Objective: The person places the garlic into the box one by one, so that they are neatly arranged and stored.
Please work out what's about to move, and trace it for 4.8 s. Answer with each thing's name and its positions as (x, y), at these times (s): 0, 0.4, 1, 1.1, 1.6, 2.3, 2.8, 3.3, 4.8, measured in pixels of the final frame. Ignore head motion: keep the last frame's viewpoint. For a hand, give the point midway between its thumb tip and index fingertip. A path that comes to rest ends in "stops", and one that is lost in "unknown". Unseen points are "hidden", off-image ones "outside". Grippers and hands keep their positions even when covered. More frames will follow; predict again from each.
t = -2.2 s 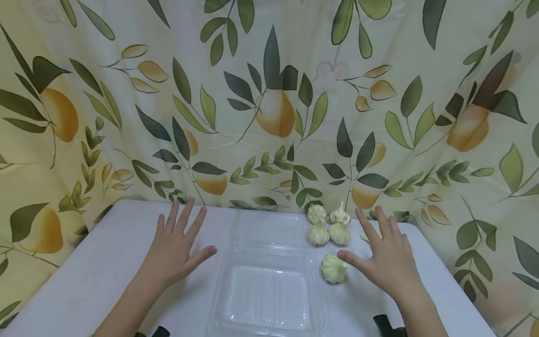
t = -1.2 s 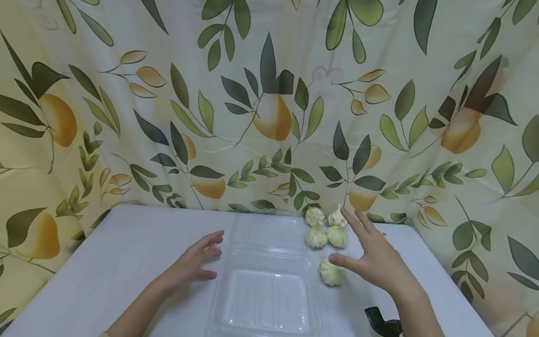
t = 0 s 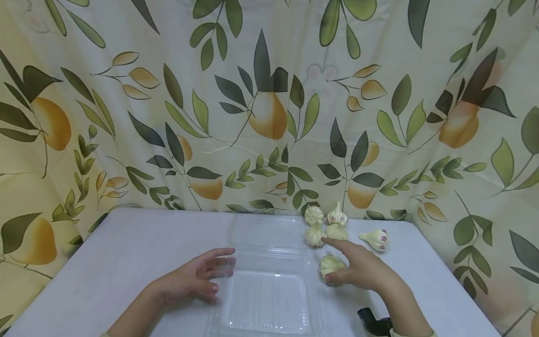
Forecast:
garlic bulb: (332, 268) (332, 268) (332, 268) (332, 268) (331, 265) (331, 256) (316, 258) (304, 264) (262, 290)
right hand: (332, 257) (332, 264) (336, 268) (334, 268) (334, 263) (334, 254) (321, 258) (309, 264) (267, 290)

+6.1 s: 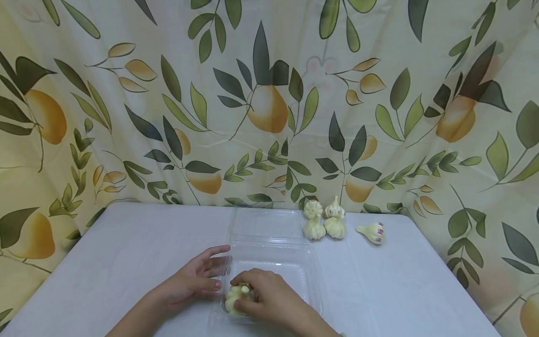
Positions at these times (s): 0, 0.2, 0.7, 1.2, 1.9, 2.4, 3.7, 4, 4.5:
right hand: (242, 295) (243, 295) (258, 277) (283, 252) (317, 232) (336, 224) (373, 220) (381, 223) (378, 226)

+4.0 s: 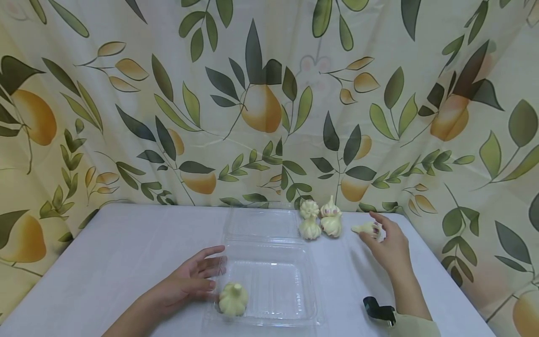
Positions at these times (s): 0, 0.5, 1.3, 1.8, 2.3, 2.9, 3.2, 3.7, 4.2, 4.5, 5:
garlic bulb: (368, 231) (367, 233) (357, 246) (347, 246) (342, 245) (333, 241) (328, 240) (317, 240) (307, 244) (305, 246) (298, 244)
right hand: (375, 222) (373, 226) (362, 237) (353, 239) (346, 237) (337, 232) (332, 231) (321, 234) (312, 238) (308, 240) (302, 239)

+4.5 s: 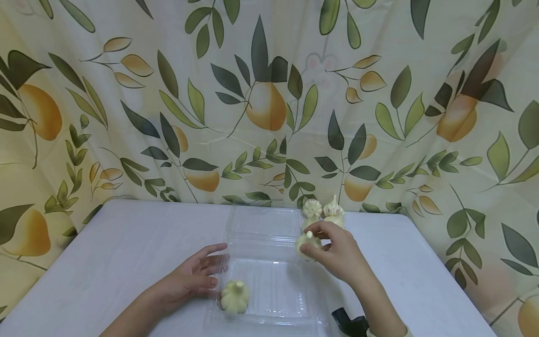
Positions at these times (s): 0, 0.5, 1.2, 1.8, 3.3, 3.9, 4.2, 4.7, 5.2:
garlic bulb: (308, 245) (302, 244) (272, 246) (248, 254) (239, 262) stops
right hand: (311, 240) (305, 238) (273, 245) (251, 258) (244, 263) (260, 243) (278, 234) (314, 214) (328, 209)

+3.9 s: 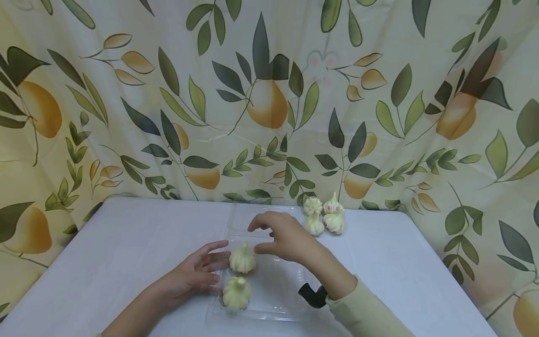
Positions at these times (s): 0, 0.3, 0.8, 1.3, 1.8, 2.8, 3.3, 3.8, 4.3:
right hand: (262, 241) (280, 231) (315, 211) (328, 207) (330, 208) (325, 214) (326, 219) (325, 223) (320, 232)

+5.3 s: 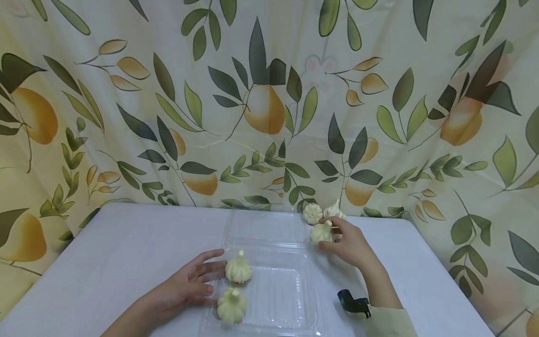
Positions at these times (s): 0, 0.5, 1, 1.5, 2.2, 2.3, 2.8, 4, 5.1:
garlic bulb: (322, 234) (319, 227) (299, 247) (280, 269) (262, 298) (262, 300) (261, 300) (261, 307) (261, 308)
right hand: (328, 232) (326, 228) (306, 247) (287, 269) (267, 298) (267, 300) (265, 301) (265, 301) (294, 262)

